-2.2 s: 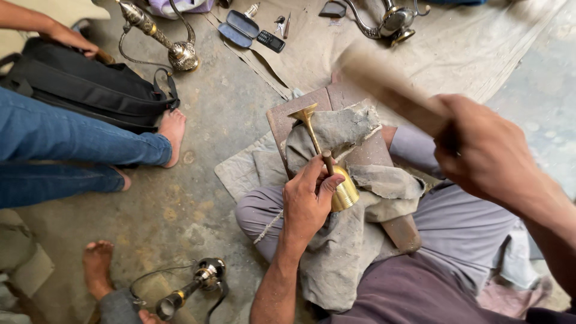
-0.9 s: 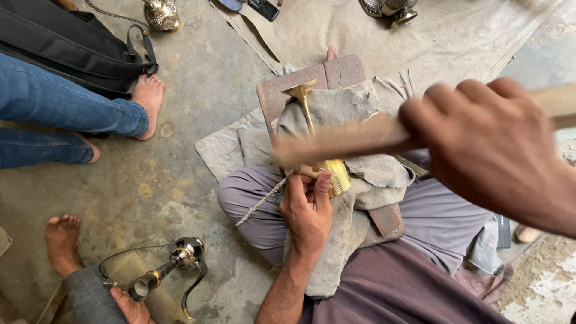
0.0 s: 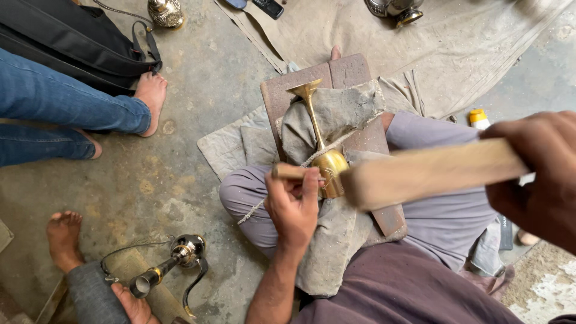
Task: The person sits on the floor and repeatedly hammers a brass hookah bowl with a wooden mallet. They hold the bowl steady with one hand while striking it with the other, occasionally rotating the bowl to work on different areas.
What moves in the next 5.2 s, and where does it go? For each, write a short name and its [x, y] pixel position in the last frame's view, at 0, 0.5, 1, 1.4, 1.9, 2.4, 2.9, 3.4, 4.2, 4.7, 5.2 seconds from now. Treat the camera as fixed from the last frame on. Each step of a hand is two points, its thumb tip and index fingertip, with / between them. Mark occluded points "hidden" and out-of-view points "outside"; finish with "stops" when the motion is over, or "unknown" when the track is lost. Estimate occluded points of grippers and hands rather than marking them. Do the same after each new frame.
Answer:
wooden mallet stick: [468, 166] [453, 82] [454, 155] [456, 191] [456, 174] [395, 129] [428, 109] [446, 191] [461, 164] [455, 84] [429, 125]
small engraving chisel: [299, 173] [330, 156] [345, 164] [357, 172] [298, 167] [308, 179] [329, 159] [376, 173] [372, 164] [335, 158] [319, 185]
left hand: [317, 174]/[304, 167] [344, 168]/[330, 145] [354, 177]/[347, 148] [350, 186]/[363, 156] [320, 171]/[306, 161] [326, 177]/[311, 174] [345, 171]/[330, 151] [358, 183]/[378, 166] [365, 181]/[372, 155] [347, 171]/[336, 149] [338, 182]/[325, 179]
right hand: [488, 163]/[485, 132] [460, 138]/[469, 103] [468, 163]/[468, 143] [464, 199]/[473, 186] [436, 206]/[467, 187] [430, 165]/[428, 112] [479, 142]/[457, 108] [447, 213]/[462, 193] [465, 184]/[476, 164] [464, 136]/[462, 104] [472, 137]/[464, 93]

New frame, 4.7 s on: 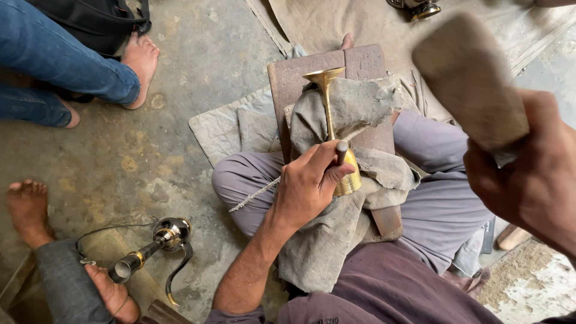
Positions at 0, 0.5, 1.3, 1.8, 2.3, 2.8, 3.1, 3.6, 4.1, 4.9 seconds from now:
wooden mallet stick: [477, 90] [445, 130] [458, 146] [449, 114] [454, 127] [519, 130] [522, 75] [445, 143] [556, 106] [485, 184]
small engraving chisel: [341, 154] [321, 180] [355, 165] [323, 173] [360, 161] [341, 162] [344, 166] [322, 168] [347, 157] [389, 183]
left hand: [353, 168]/[343, 144] [342, 179]/[328, 175] [365, 176]/[354, 155] [343, 179]/[332, 169] [368, 180]/[360, 158] [359, 178]/[351, 161] [354, 184]/[344, 161] [336, 173]/[329, 171] [360, 177]/[349, 147] [377, 183]/[393, 173]
right hand: [477, 144]/[482, 111] [486, 147]/[488, 100] [498, 156]/[499, 127] [474, 140]/[488, 95] [481, 144]/[480, 118] [497, 164]/[511, 146] [469, 142]/[473, 112] [495, 143]/[480, 119] [501, 140]/[510, 117] [478, 192]/[496, 187]

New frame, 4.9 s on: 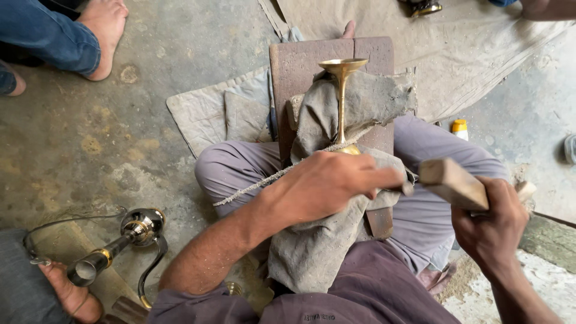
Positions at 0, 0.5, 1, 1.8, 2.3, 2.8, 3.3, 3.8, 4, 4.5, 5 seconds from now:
wooden mallet stick: [468, 187] [546, 170] [399, 127] [386, 160] [504, 133] [542, 203] [525, 180] [522, 193] [502, 214] [367, 135] [353, 142]
small engraving chisel: [392, 185] [373, 172] [316, 178] [340, 173] [356, 169] [391, 199] [360, 181] [359, 190] [316, 187] [309, 255] [319, 249]
left hand: [379, 184]/[397, 175] [365, 183]/[381, 163] [339, 179]/[330, 171] [335, 188]/[322, 173] [362, 185]/[364, 162] [373, 192]/[393, 189] [357, 190]/[365, 172] [349, 193]/[362, 179] [321, 186]/[328, 181] [328, 256]/[321, 252] [338, 257]/[326, 247]
right hand: [460, 195]/[478, 191] [495, 169]/[509, 155] [437, 127]/[430, 102] [441, 146]/[424, 120] [526, 151]/[523, 130] [490, 177]/[503, 172] [481, 173]/[496, 166] [485, 189]/[500, 179] [465, 196]/[488, 177] [340, 181]/[370, 154] [341, 175]/[345, 137]

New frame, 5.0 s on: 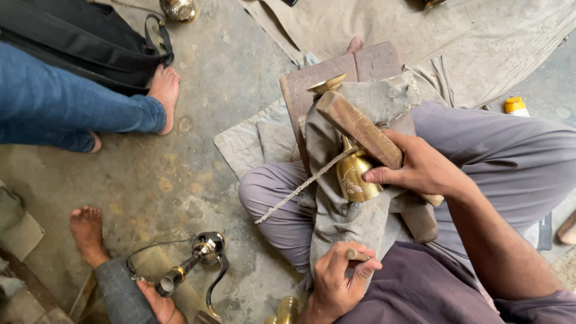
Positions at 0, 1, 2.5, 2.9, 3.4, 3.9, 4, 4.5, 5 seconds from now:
wooden mallet stick: [376, 146] [419, 101] [378, 118] [401, 135] [415, 135] [402, 131] [426, 66] [375, 131] [434, 150]
small engraving chisel: [357, 256] [340, 177] [345, 176] [346, 178] [346, 183] [347, 179] [348, 179] [350, 180] [351, 184]
long-stemmed brass goblet bowl: [349, 155] [358, 144] stops
left hand: [378, 263]/[364, 254] [361, 181]/[349, 170] [364, 183]/[357, 174] [365, 185]/[358, 174] [363, 186]/[356, 173] [365, 188]/[359, 175] [365, 188]/[358, 175] [367, 193]/[364, 176] [367, 191]/[364, 184]
right hand: [368, 180]/[369, 142] [448, 173]/[454, 114] [440, 137]/[440, 120] [437, 132]/[438, 115] [434, 135]/[432, 120] [434, 137]/[437, 119] [436, 139]/[435, 123] [447, 146]/[448, 129] [466, 153]/[465, 138]

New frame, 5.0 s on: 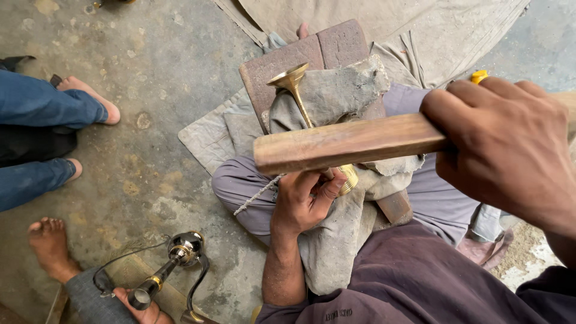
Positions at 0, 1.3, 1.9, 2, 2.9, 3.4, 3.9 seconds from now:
wooden mallet stick: [405, 135] [464, 127] [394, 113] [385, 72] [403, 103] [421, 53] [366, 104]
small engraving chisel: [326, 175] [318, 139] [334, 151] [335, 149] [332, 156] [332, 150] [337, 149]
left hand: [342, 181]/[338, 174] [333, 146]/[316, 131] [347, 157]/[333, 130] [346, 158]/[333, 136] [346, 161]/[334, 139] [347, 160]/[335, 138] [350, 162]/[342, 140]
right hand: [436, 137]/[435, 121] [445, 157]/[459, 139] [408, 127]/[404, 102] [413, 126]/[408, 105] [411, 120]/[404, 92] [414, 114]/[403, 86] [411, 114]/[412, 98]

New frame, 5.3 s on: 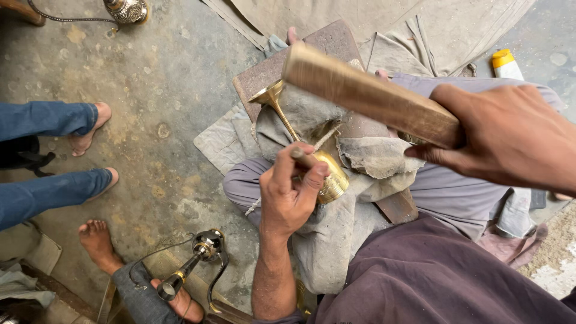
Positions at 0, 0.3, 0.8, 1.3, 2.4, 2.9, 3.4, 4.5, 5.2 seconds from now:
wooden mallet stick: [383, 99] [447, 70] [357, 93] [362, 70] [452, 71] [475, 75] [451, 110] [422, 114] [443, 135]
small engraving chisel: [307, 160] [315, 160] [317, 158] [319, 159] [334, 156] [335, 155] [335, 157] hidden [261, 185]
left hand: [326, 165]/[318, 149] [330, 167]/[320, 148] [332, 166]/[323, 149] [332, 168]/[323, 145] [349, 167]/[336, 147] [347, 166]/[336, 146] [348, 165]/[339, 144] [328, 181]/[315, 170] [276, 183]/[263, 173]
right hand: [430, 153]/[453, 119] [410, 149]/[421, 87] [413, 125]/[414, 95] [422, 122]/[418, 97] [459, 148]/[471, 92] [458, 131]/[449, 100] [462, 125]/[457, 86] [432, 122]/[427, 90] [448, 160]/[455, 132]

